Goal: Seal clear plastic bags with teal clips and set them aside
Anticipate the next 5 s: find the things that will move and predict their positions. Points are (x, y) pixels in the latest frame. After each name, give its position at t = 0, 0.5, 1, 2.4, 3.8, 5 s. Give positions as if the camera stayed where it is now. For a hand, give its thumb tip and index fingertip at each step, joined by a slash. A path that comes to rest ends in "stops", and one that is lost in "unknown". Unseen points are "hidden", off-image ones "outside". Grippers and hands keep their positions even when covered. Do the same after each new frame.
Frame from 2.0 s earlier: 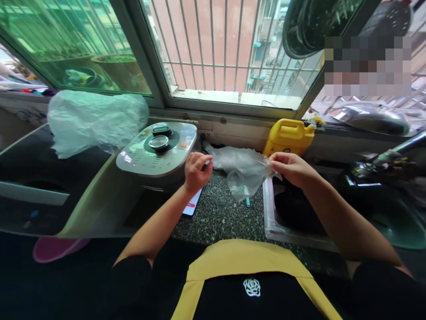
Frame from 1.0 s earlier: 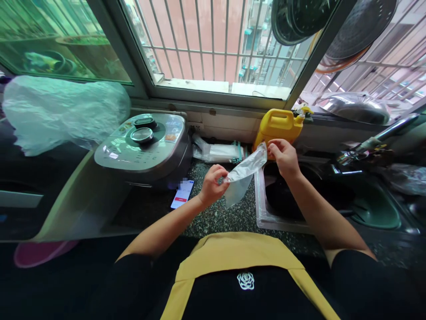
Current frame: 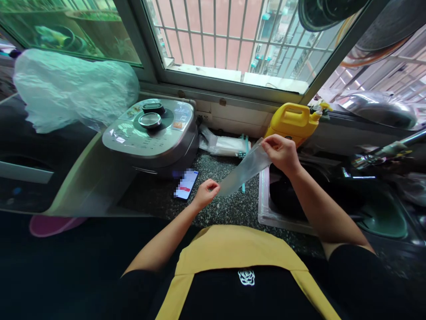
clear plastic bag: (244, 169) (245, 168) (238, 167) (243, 166) (242, 166) (230, 166)
left hand: (219, 187)/(218, 191) (217, 180)/(214, 183) (210, 170)/(207, 172) (213, 170)/(211, 171) (220, 177)/(217, 178) (233, 166)/(230, 168)
right hand: (261, 143)/(261, 146) (262, 142)/(262, 145) (265, 144)/(268, 143) (269, 150)/(272, 154) (256, 155)/(258, 157) (235, 173)/(233, 175)

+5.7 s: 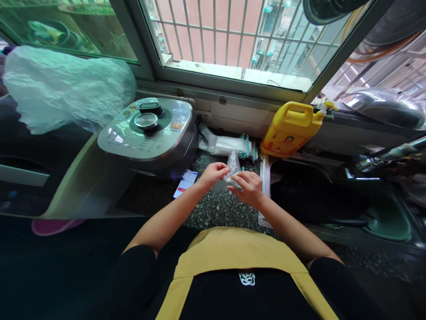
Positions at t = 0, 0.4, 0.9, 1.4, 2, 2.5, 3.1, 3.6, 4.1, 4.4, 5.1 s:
clear plastic bag: (232, 169) (228, 182) (227, 179) (230, 174) (227, 172) (223, 168) (222, 175) (230, 181) (233, 170) (231, 167) (228, 166)
left hand: (233, 169)/(228, 172) (223, 178)/(220, 181) (213, 173)/(212, 169) (211, 162)/(207, 164) (230, 156)/(228, 160) (216, 151)/(215, 153) (222, 156)/(220, 158) (198, 178)/(199, 179) (228, 154)/(226, 146) (233, 147)/(232, 150) (228, 147)/(226, 149)
right hand: (229, 184)/(230, 179) (237, 164)/(231, 156) (237, 160)/(239, 162) (242, 157)/(242, 151) (244, 153)/(244, 149) (241, 166)/(242, 171) (235, 159)/(235, 148) (238, 158)/(238, 161) (235, 157)/(237, 161) (238, 166)/(240, 164) (245, 177)/(247, 170)

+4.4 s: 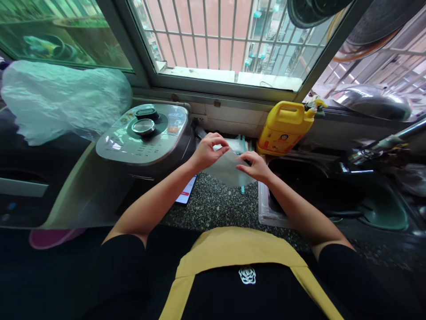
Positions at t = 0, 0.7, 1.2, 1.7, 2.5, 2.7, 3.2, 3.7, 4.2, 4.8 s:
clear plastic bag: (228, 167) (225, 166) (228, 161) (239, 160) (227, 163) (226, 162) (224, 164) (231, 166) (227, 166) (230, 162)
left hand: (229, 147)/(228, 150) (224, 147)/(222, 150) (193, 130)/(202, 132) (226, 161)/(223, 163) (212, 155)/(208, 143) (211, 153)/(207, 142) (208, 156)/(205, 151) (230, 160)/(229, 155) (228, 157)/(224, 158) (227, 154)/(223, 157)
right hand: (235, 166)/(237, 163) (243, 176)/(244, 169) (240, 159)/(241, 162) (254, 152)/(256, 152) (247, 162)/(247, 159) (247, 162)/(245, 161) (244, 158)/(243, 160) (239, 156)/(239, 158) (241, 162)/(243, 164) (240, 164)/(238, 164)

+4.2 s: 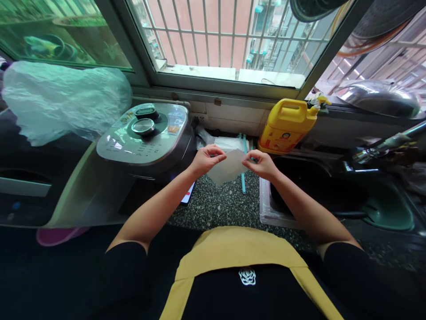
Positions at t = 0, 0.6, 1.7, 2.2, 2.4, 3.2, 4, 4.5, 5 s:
clear plastic bag: (227, 166) (230, 162) (233, 163) (231, 158) (230, 159) (228, 172) (235, 168) (232, 169) (226, 163)
right hand: (241, 162)/(244, 164) (240, 164)/(239, 164) (239, 151)/(243, 155) (243, 164)/(242, 149) (241, 163)/(246, 149) (226, 166)/(227, 165) (239, 162)/(239, 165) (239, 158)/(239, 161) (233, 171)/(237, 176)

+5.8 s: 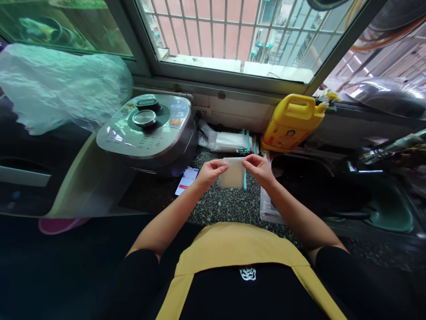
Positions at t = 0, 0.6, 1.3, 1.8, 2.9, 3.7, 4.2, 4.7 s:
clear plastic bag: (232, 172) (224, 183) (223, 185) (226, 183) (221, 184) (209, 184) (217, 182) (226, 182)
teal sealing clip: (245, 180) (245, 173) (227, 173) (229, 169) (226, 176) (227, 173) (234, 171) (245, 169)
left hand: (230, 166)/(227, 167) (224, 178)/(220, 179) (225, 177)/(220, 180) (224, 179)/(219, 166) (216, 169)/(218, 179) (208, 173)/(209, 182) (210, 171)/(215, 179) (221, 178)/(224, 180)
right hand: (240, 161)/(242, 163) (241, 180)/(247, 178) (237, 178)/(237, 177) (237, 176)/(237, 175) (235, 180)/(234, 180) (237, 176)/(235, 175) (241, 174)/(240, 173) (246, 171)/(247, 169)

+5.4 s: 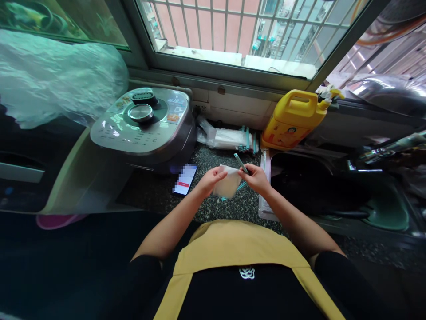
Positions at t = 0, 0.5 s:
teal sealing clip: (243, 171) (226, 173)
left hand: (228, 172)/(230, 170) (232, 184)/(228, 184)

